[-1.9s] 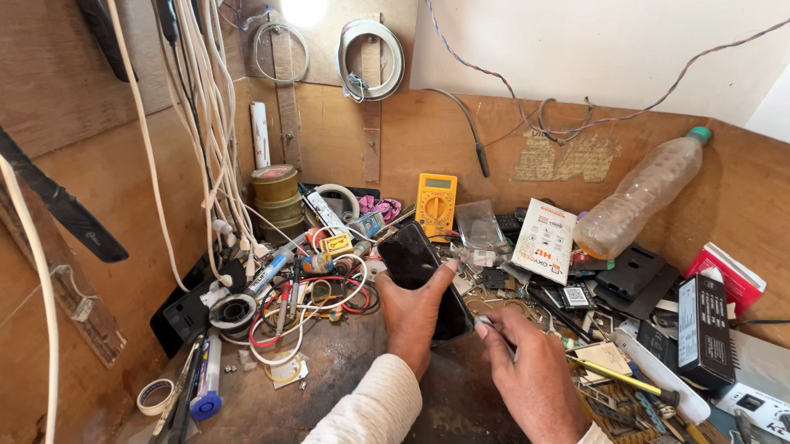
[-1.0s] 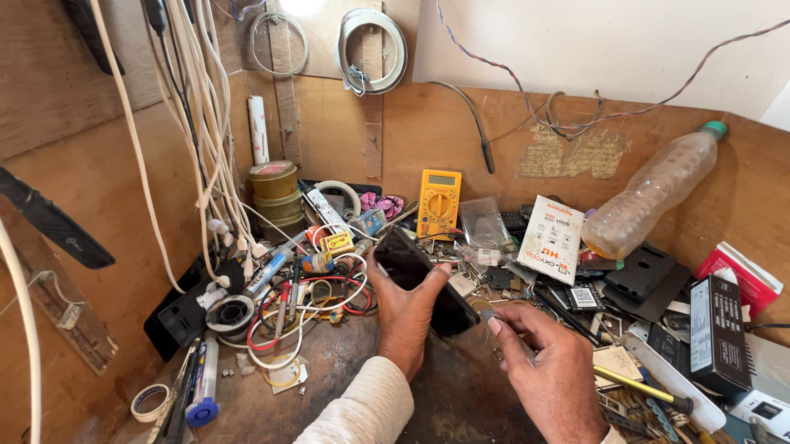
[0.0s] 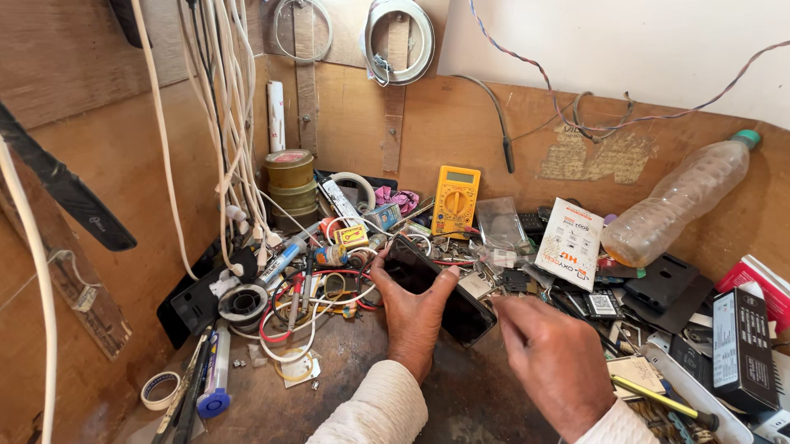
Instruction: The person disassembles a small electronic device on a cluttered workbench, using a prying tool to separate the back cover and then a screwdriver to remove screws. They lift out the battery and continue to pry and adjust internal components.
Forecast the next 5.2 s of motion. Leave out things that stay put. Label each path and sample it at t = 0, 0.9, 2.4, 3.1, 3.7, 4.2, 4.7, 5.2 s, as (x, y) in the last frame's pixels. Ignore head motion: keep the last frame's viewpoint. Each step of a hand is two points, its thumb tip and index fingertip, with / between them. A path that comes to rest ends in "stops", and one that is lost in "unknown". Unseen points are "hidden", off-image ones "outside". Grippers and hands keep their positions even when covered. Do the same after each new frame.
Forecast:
flat metal prying tool with colored handle: (497, 303) (494, 299) (492, 302) (508, 306) (538, 311) (531, 333) (517, 343) (531, 335)
left hand: (453, 272)/(395, 246) (454, 268)/(393, 247) (420, 256)/(394, 253) (423, 258)/(407, 250) (422, 258)/(407, 252) (415, 258)/(403, 251) stops
right hand: (502, 320)/(499, 302) (500, 338)/(490, 295) (492, 314)/(493, 302) (491, 304)/(494, 301) (528, 302)/(526, 299) (514, 326)/(517, 315) (510, 337)/(514, 323) (515, 328)/(514, 317)

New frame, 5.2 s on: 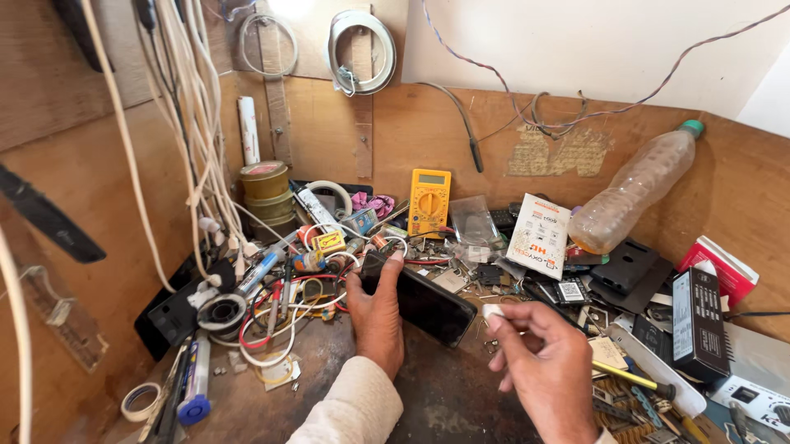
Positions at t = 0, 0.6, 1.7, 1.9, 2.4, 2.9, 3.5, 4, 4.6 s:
black smartphone: (420, 297) (432, 301) (442, 291) (453, 296) (433, 294) (434, 292) (433, 291) (435, 292) (424, 305)
flat metal prying tool with colored handle: (509, 327) (484, 367) (504, 330) (508, 323) (494, 332) (488, 337) (491, 334) (491, 339) (469, 345)
left hand: (393, 257)/(380, 256) (398, 257)/(390, 248) (433, 252)/(441, 252) (435, 255)/(447, 263) (418, 259)/(438, 272) (416, 258)/(439, 274) (415, 258)/(438, 276) (417, 259)/(440, 272) (415, 259)/(427, 283)
right hand: (492, 321)/(492, 310) (500, 316)/(461, 352) (505, 301)/(493, 319) (501, 320)/(486, 302) (477, 331)/(469, 313) (467, 332)/(465, 317) (476, 329)/(473, 313) (472, 330)/(471, 316) (449, 341)/(446, 327)

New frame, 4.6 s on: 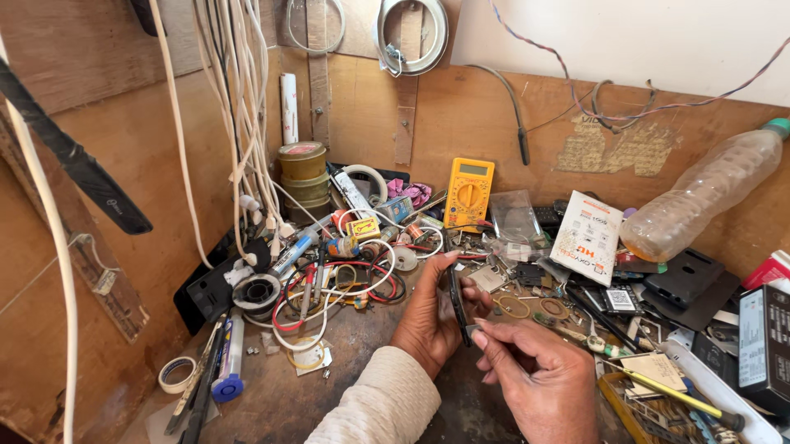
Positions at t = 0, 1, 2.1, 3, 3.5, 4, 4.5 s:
black smartphone: (456, 300) (468, 293) (477, 293) (484, 296) stops
flat metal prying tool with colored handle: (501, 345) (514, 363) (538, 375) (531, 289) (518, 271) stops
left hand: (449, 252)/(459, 278) (466, 259)/(470, 267) (495, 283)/(478, 258) (499, 296)/(487, 254) (506, 298)/(497, 262) stops
right hand: (480, 339)/(478, 325) (496, 350)/(497, 333) (513, 330)/(510, 341) (515, 260)/(512, 256) (502, 246)/(501, 243) stops

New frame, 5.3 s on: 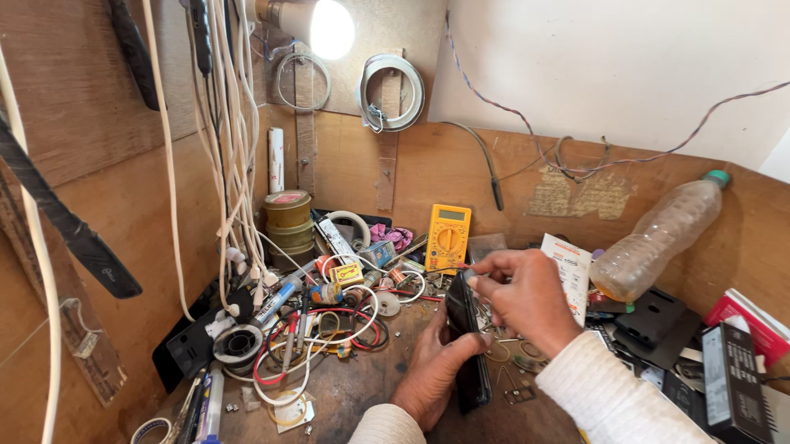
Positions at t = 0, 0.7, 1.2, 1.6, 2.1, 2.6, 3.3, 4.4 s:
black smartphone: (468, 340) (460, 332) (443, 323) (448, 321) (459, 326) (468, 330) (478, 331) (489, 335)
flat metal prying tool with colored handle: (484, 290) (538, 371) (520, 374) (506, 392) (512, 398) (515, 396) (513, 391) (510, 315)
left hand: (485, 340)/(479, 309) (454, 307)/(458, 300) (410, 301)/(455, 297) (426, 298)/(443, 299) (448, 299)/(440, 287) (465, 306)/(440, 285) (486, 325)/(444, 288) (505, 364)/(454, 289)
right hand: (473, 283)/(472, 277) (514, 330)/(516, 333) (488, 369)/(493, 349) (486, 377)/(481, 347) (496, 382)/(488, 346) (499, 389)/(493, 345) (500, 385)/(510, 315) (491, 313)/(486, 295)

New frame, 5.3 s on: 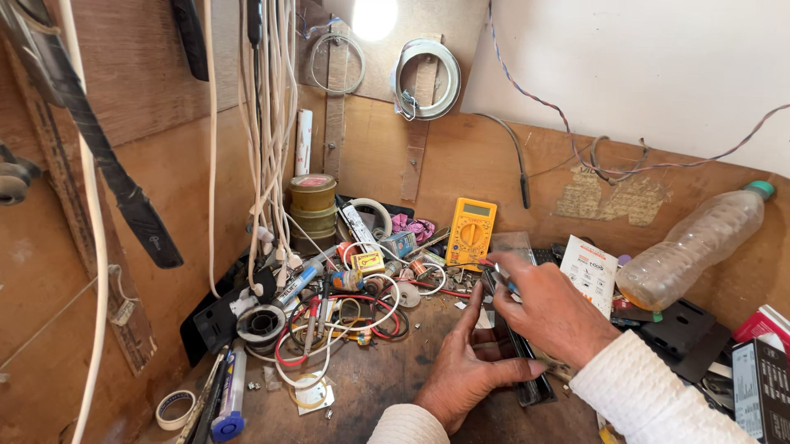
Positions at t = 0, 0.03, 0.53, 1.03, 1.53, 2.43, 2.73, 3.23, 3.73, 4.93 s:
black smartphone: (516, 339) (516, 339) (516, 342) (514, 346) (507, 337) (496, 333) (500, 338) (503, 339) (504, 340) (510, 340)
flat metal prying tool with colored handle: (505, 281) (504, 282) (495, 271) (483, 266) (520, 297) (566, 376) (584, 387) (580, 392) (587, 388) (506, 293)
left hand: (536, 368)/(475, 292) (535, 367)/(476, 292) (533, 366)/(477, 290) (529, 366)/(476, 292) (530, 362)/(454, 292) (511, 333)/(446, 287) (511, 334)/(450, 280) (512, 330)/(453, 283) (513, 330)/(455, 285) (522, 327)/(468, 283)
right hand: (497, 291)/(490, 260) (496, 292)/(487, 260) (490, 284)/(494, 276) (485, 280)/(489, 274) (500, 295)/(511, 296) (535, 361)/(529, 345) (549, 372)/(540, 355) (554, 383)/(545, 354) (556, 381)/(545, 358) (498, 292)/(500, 279)

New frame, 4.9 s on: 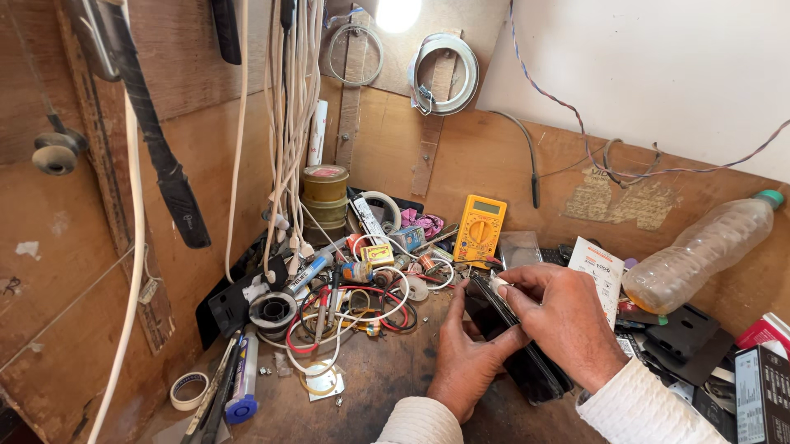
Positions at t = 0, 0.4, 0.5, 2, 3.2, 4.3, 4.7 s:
flat metal prying tool with colored handle: (512, 291) (513, 291) (513, 290) (516, 293) hidden (498, 279) (523, 306)
left hand: (527, 326)/(474, 280) (530, 326)/(487, 280) (527, 328)/(481, 281) (531, 330)/(485, 283) (524, 325)/(492, 293) (529, 323)/(488, 289) (537, 328)/(491, 284)
right hand: (505, 290)/(506, 277) (503, 292)/(503, 277) (504, 294)/(503, 281) (508, 296)/(508, 284) (492, 291)/(493, 287) (492, 282)/(498, 275) (501, 283)/(505, 284)

